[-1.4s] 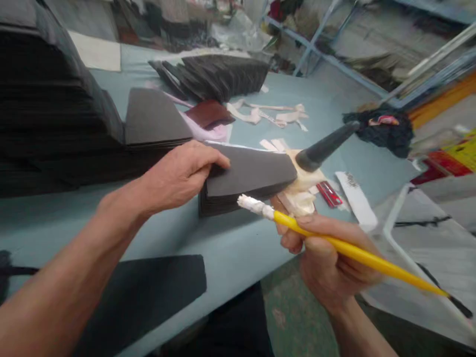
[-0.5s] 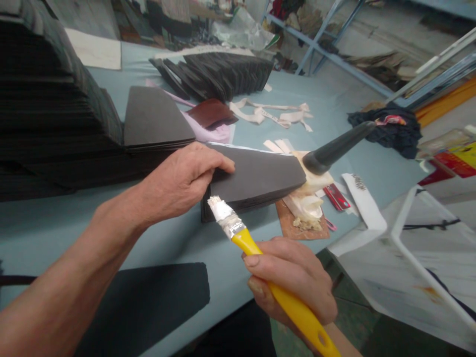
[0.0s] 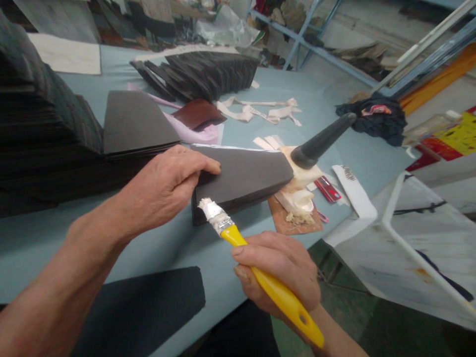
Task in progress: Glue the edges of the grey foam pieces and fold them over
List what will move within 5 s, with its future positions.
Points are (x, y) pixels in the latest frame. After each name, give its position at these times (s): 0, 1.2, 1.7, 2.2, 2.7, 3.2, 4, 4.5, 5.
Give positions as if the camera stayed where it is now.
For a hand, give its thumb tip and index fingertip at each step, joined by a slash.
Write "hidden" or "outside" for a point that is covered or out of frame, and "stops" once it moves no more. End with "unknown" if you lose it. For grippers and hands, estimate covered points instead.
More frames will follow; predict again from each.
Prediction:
yellow-handled glue brush: (257, 268) (359, 222) (347, 213) (341, 216) (322, 227) (303, 245) (256, 270) (257, 287) (298, 244)
right hand: (238, 261)/(231, 258) (340, 215)/(335, 211) (328, 206)/(325, 201) (323, 208)/(320, 205) (305, 220)/(302, 219) (281, 235)/(277, 235) (232, 259)/(226, 264) (225, 275)/(224, 278) (276, 232)/(275, 234)

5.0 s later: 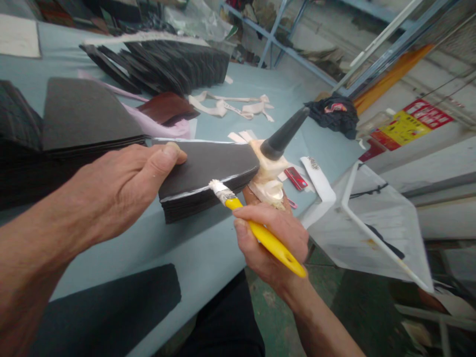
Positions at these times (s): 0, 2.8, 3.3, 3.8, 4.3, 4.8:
yellow-handled glue brush: (254, 226) (265, 214) (233, 240) (178, 277) (290, 281) (321, 282)
right hand: (236, 217)/(234, 220) (251, 206)/(246, 207) (211, 230)/(204, 234) (148, 272)/(138, 280) (274, 274)/(267, 276) (309, 276)/(299, 276)

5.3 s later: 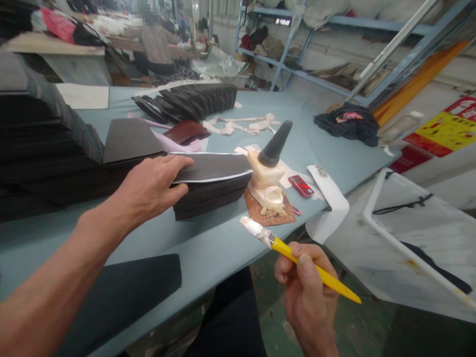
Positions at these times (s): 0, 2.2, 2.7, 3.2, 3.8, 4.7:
yellow-handled glue brush: (297, 258) (207, 318) (205, 336) (192, 304) (186, 273) (187, 274)
grey foam piece: (208, 167) outside outside (84, 332) (97, 306) (107, 309)
right hand: (298, 251)/(290, 261) (150, 356)/outside (172, 333)/(186, 351) (167, 302)/(185, 308) (161, 285)/(177, 279) (169, 287)/(181, 280)

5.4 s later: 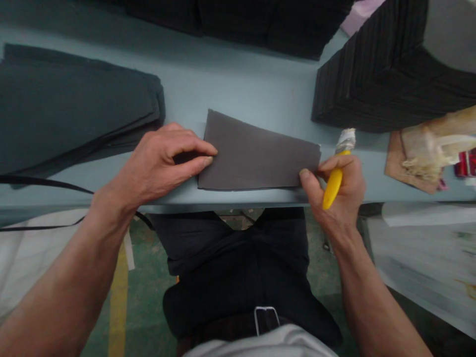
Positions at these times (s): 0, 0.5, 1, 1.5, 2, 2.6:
left hand: (213, 160)/(217, 160) (214, 160)/(218, 160) (213, 159)/(215, 161) (208, 156)/(215, 149) (211, 155)/(216, 153) (210, 158)/(215, 156)

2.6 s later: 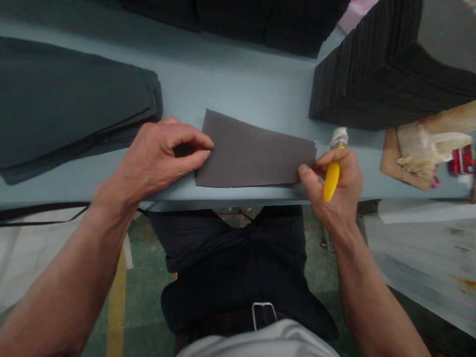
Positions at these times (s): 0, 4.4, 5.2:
yellow-handled glue brush: (335, 165) (332, 148) (331, 156)
left hand: (208, 154)/(213, 153) (206, 153)/(204, 147) (203, 154)/(210, 149)
right hand: (300, 169)/(317, 166) (301, 166)/(306, 157) (302, 163)/(304, 160)

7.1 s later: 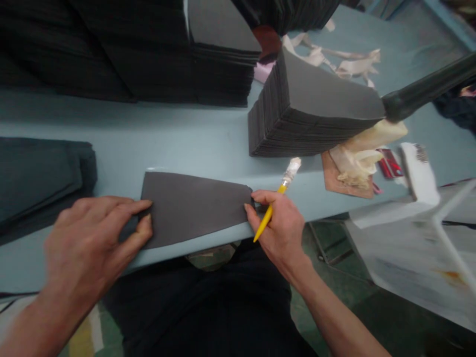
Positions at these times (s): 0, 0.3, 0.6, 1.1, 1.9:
left hand: (147, 218)/(152, 208) (146, 215)/(150, 208) (142, 215)/(142, 204) (142, 214)/(134, 204) (142, 216)/(136, 204)

